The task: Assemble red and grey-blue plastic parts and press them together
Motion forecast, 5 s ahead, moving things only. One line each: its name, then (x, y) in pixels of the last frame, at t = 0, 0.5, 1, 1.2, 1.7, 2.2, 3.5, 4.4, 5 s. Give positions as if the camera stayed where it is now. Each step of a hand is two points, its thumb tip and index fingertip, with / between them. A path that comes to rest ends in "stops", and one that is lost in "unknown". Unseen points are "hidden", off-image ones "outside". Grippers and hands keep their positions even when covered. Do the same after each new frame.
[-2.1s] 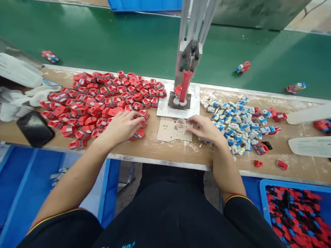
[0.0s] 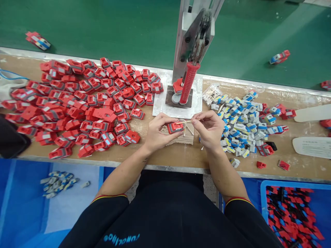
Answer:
grey-blue plastic part: hidden hidden hidden hidden hidden hidden (207, 118) (194, 128) (190, 127)
thin cotton swab: (190, 122) (191, 121) (192, 120) (188, 122) (186, 123) (197, 120) hidden hidden hidden
left hand: (184, 132)/(179, 122) (181, 129)/(176, 119) (180, 127)/(175, 118) (181, 128)/(178, 119) (182, 129)/(179, 120) (179, 127)/(176, 119) (170, 128)/(173, 111) (174, 132)/(173, 120) (184, 141)/(178, 123)
right hand: (191, 119)/(196, 121) (190, 122)/(192, 123) (192, 118)/(196, 120) (192, 121)/(196, 121) (186, 121)/(192, 122) (198, 118)/(202, 119) (207, 124)/(209, 115) (190, 138)/(193, 123) (188, 128)/(187, 128)

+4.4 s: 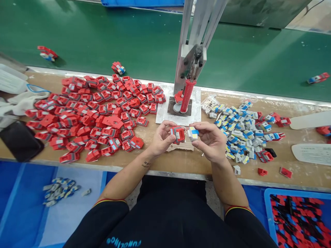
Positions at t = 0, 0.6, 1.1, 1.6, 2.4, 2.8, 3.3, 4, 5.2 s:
red-handled press lever: (187, 96) (187, 96) (187, 96) (187, 96) (187, 96) (187, 96) (187, 96) outside outside
assembled red and grey-blue toy piece: (178, 97) (178, 97) (178, 97) (178, 97) (178, 97) (178, 97) (178, 97) (178, 97) (232, 100)
red plastic shell: (177, 134) (180, 135) (181, 135) (185, 139) (190, 145) (191, 150) (166, 111) (170, 108) (164, 85)
grey-blue plastic part: (193, 133) (190, 133) (189, 138) (188, 148) (192, 155) (194, 162) (166, 119) (169, 114) (165, 93)
left hand: (175, 137)/(175, 127) (184, 145)/(179, 129) (183, 144)/(177, 129) (188, 161)/(185, 135) (195, 164)/(193, 141) (201, 179)/(193, 143) (168, 126)/(170, 114) (170, 119)/(173, 111) (173, 102)/(168, 85)
right hand: (190, 142)/(193, 129) (188, 133)/(187, 133) (180, 143)/(190, 140) (185, 165)/(184, 134) (201, 140)/(191, 146) (216, 140)/(194, 149) (197, 117)/(187, 116) unknown

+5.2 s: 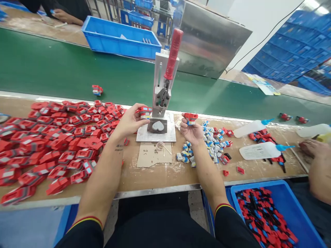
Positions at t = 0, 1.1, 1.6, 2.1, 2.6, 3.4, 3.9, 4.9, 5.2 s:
red-handled press lever: (173, 54) (173, 54) (177, 82) (167, 121) (166, 121) (162, 117) (165, 122) (163, 121) (161, 117)
assembled red and grey-blue toy piece: (190, 119) hidden hidden hidden hidden (203, 113) stops
red plastic shell: (144, 110) (156, 116) stops
left hand: (151, 122)/(147, 110) (158, 124)/(159, 114) (159, 125)/(159, 116) (159, 125)/(160, 115) (159, 125)/(161, 116) (159, 125)/(161, 116) (161, 123)/(162, 115) stops
right hand: (188, 117)/(182, 116) (190, 95)/(191, 89) (158, 90)/(159, 77) (159, 117)/(156, 114) (173, 117)/(169, 108) (155, 127)/(157, 125) (157, 121)/(157, 119) (157, 126)/(154, 122) (154, 123)/(156, 123)

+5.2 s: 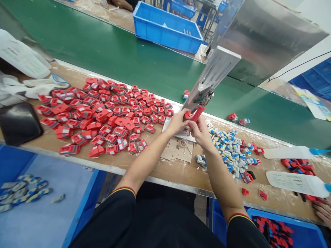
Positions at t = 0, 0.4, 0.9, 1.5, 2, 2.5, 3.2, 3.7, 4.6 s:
thin cotton swab: hidden hidden (187, 144) (191, 142) (198, 140) (195, 141) stops
red plastic shell: hidden hidden (154, 127) (174, 126) (176, 131) (183, 142) (183, 142) (183, 143) (178, 137)
left hand: (190, 121)/(193, 112) (156, 127)/(158, 120) (156, 130)/(157, 126) (175, 127)/(172, 123) (182, 137)/(178, 127) (189, 148)/(186, 139) (188, 147)/(185, 139) (188, 148)/(185, 139) (183, 141)/(181, 134)
right hand: (189, 119)/(187, 119) (208, 132)/(205, 129) (187, 147)/(185, 147) (191, 141)/(189, 143) (199, 137)/(199, 138) (199, 139)/(198, 140) (196, 140)/(197, 141) (196, 141)/(197, 141) (194, 140)/(194, 142)

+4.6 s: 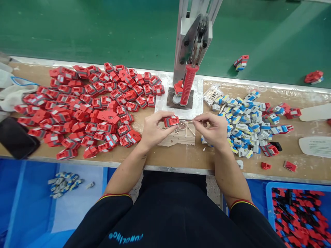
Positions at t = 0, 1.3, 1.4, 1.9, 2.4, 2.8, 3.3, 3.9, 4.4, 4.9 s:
left hand: (178, 124)/(175, 116) (178, 125)/(174, 118) (177, 124)/(174, 117) (178, 125)/(174, 118) (183, 129)/(179, 121) (183, 129)/(179, 121) (182, 129)/(177, 121) (181, 129)/(178, 121) (175, 122)/(172, 111) (174, 122)/(173, 112)
right hand: (193, 120)/(192, 123) (190, 123)/(189, 125) (188, 124)/(186, 126) (188, 124)/(186, 126) (190, 122)/(192, 122) (188, 121)/(190, 122) (191, 121)/(193, 122) (192, 121)/(194, 123) (186, 125)/(184, 128) (191, 122)/(190, 124)

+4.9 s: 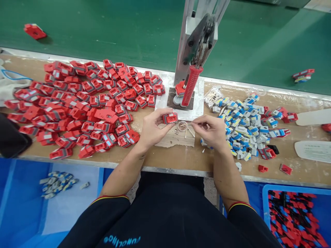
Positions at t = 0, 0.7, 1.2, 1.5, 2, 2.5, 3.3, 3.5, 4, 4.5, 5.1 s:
thin cotton swab: (190, 124) (188, 127) (189, 126) (190, 125) (189, 127) (198, 123) hidden hidden hidden hidden hidden
red plastic shell: (170, 118) (177, 125) (175, 125) (174, 125) (173, 125) (172, 125) (166, 114) (166, 114) (166, 116) (167, 117) (169, 118)
left hand: (174, 123)/(174, 112) (182, 129)/(181, 120) (180, 128)/(181, 121) (180, 128)/(180, 122) (179, 128)/(180, 121) (179, 127)/(178, 121) (172, 122)/(166, 106) (172, 122)/(166, 107) (172, 122)/(166, 107) (175, 124)/(169, 109) (176, 126)/(172, 111)
right hand: (191, 123)/(191, 126) (190, 125)/(191, 126) (190, 124)/(192, 125) (191, 124)/(193, 125) (190, 126)/(191, 128) (200, 122)/(200, 125) (204, 148)/(202, 143) (216, 150)/(215, 142) (208, 145)/(206, 142) (221, 110)/(219, 112) (231, 107)/(231, 105)

